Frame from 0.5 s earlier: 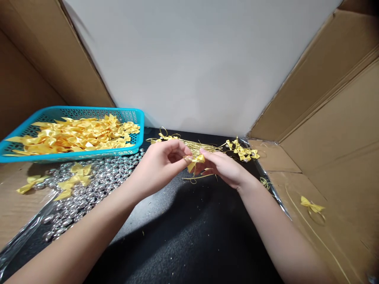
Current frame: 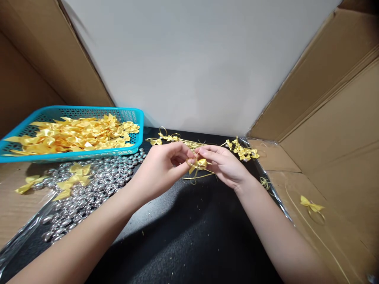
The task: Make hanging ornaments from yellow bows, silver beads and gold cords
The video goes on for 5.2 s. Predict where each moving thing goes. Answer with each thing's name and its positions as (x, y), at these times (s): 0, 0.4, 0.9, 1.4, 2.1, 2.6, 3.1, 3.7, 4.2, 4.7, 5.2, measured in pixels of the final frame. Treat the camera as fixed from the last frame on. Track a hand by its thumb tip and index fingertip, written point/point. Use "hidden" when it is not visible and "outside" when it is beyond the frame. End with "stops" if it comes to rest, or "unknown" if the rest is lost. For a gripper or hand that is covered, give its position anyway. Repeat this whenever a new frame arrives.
yellow satin bow: (200, 164) (200, 165) (189, 157) (199, 167) (198, 164) (192, 186) (193, 205) (189, 204) (189, 206) (188, 194) (182, 188)
looped gold cord: (195, 174) (198, 174) (192, 155) (197, 180) (190, 177) (187, 199) (193, 227) (191, 223) (191, 224) (188, 214) (182, 202)
left hand: (196, 161)/(194, 163) (194, 166)/(194, 167) (187, 153)/(189, 156) (201, 159)/(196, 159) (194, 163)/(189, 162) (191, 188)/(182, 189) (191, 203)/(183, 203) (191, 201)/(183, 203) (193, 206)/(185, 206) (187, 196)/(179, 198) (181, 189)/(174, 191)
right hand: (196, 151)/(196, 153) (205, 142)/(204, 144) (200, 151)/(200, 153) (201, 153)/(198, 158) (206, 149)/(203, 152) (189, 195)/(190, 205) (204, 202)/(200, 203) (190, 194)/(192, 198) (188, 197)/(189, 199) (192, 200)/(197, 202) (184, 211)/(188, 219)

